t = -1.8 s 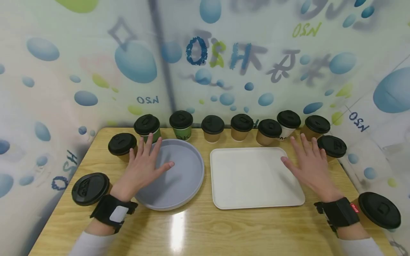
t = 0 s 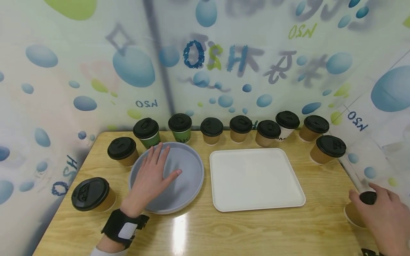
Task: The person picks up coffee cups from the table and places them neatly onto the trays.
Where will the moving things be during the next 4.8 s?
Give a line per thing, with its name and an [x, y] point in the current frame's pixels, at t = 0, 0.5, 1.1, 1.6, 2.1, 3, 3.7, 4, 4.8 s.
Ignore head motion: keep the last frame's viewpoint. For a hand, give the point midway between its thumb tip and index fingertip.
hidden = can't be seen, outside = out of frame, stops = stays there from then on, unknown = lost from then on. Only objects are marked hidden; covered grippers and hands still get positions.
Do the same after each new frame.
brown paper coffee cup with black lid: [362, 208] [340, 186] [289, 155] [279, 152] [280, 151] [287, 150] stops
brown paper coffee cup with black lid: [328, 149] [328, 149] [328, 149] [328, 149] [328, 149] [328, 149] [328, 149] [328, 149] [334, 143]
left hand: [171, 160] [174, 160] [184, 165] [205, 181] [227, 208] [212, 208] [213, 211] stops
right hand: [363, 192] [339, 173] [284, 146] [273, 143] [276, 140] [309, 141] [332, 143] [330, 145] [338, 140]

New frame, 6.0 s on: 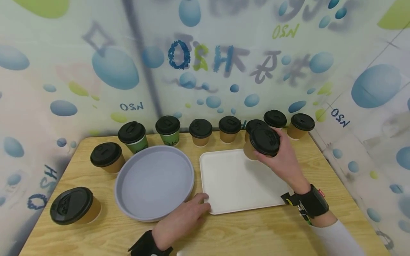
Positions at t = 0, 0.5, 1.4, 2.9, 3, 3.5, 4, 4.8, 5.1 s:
brown paper coffee cup with black lid: [261, 144] [245, 149] stops
right hand: [262, 141] [244, 147] [243, 149] [304, 120] [305, 118] [304, 117] [300, 119] [303, 121] [307, 123]

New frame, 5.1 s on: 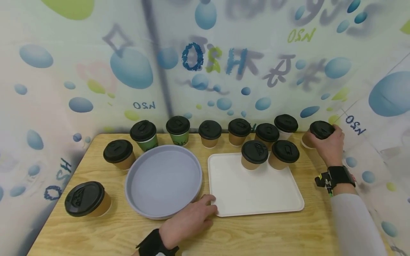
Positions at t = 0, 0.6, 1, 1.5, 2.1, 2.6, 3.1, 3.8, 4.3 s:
brown paper coffee cup with black lid: [317, 134] [323, 132] [323, 130] [310, 125] [282, 127] [253, 135] [234, 146] [223, 157] [224, 158]
right hand: [320, 128] [325, 127] [328, 124] [313, 120] [284, 122] [253, 131] [232, 143] [220, 155] [220, 156]

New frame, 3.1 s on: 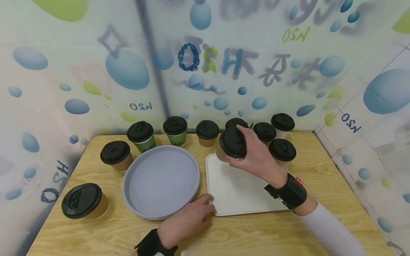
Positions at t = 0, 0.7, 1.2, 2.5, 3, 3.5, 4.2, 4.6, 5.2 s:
brown paper coffee cup with black lid: [231, 145] [221, 157] stops
white paper coffee cup with black lid: [282, 125] [282, 125] [282, 125] [282, 125] [282, 125] [281, 125] [281, 125] [289, 126] [313, 127]
right hand: [229, 142] [217, 155] [217, 155] [262, 126] [287, 116] [280, 118] [280, 119] [289, 118] [319, 116]

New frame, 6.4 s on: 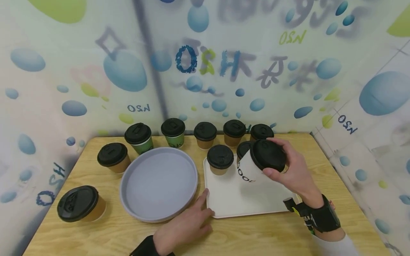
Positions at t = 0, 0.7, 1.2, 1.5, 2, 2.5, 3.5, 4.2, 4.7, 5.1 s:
white paper coffee cup with black lid: [261, 161] [233, 183] [226, 186] stops
brown paper coffee cup with black lid: [261, 133] [261, 133] [261, 133] [261, 133] [261, 133] [261, 133] [261, 133] [258, 133] [258, 132] [265, 123]
right hand: [262, 154] [227, 180] [220, 185] [218, 186] [219, 186] [246, 163] [254, 124] [253, 130] [255, 130] [263, 120]

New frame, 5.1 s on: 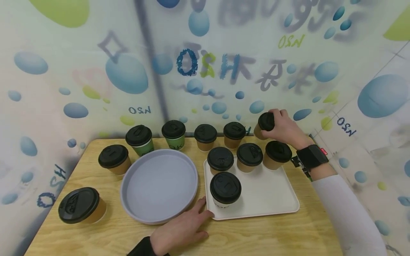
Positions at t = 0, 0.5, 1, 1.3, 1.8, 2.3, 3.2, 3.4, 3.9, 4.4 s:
brown paper coffee cup with black lid: [265, 125] [277, 123] [277, 144] [270, 161] [260, 178] [256, 183] stops
right hand: [262, 122] [277, 119] [277, 141] [268, 159] [258, 176] [252, 181] [247, 184] [246, 184] [253, 172] [252, 140]

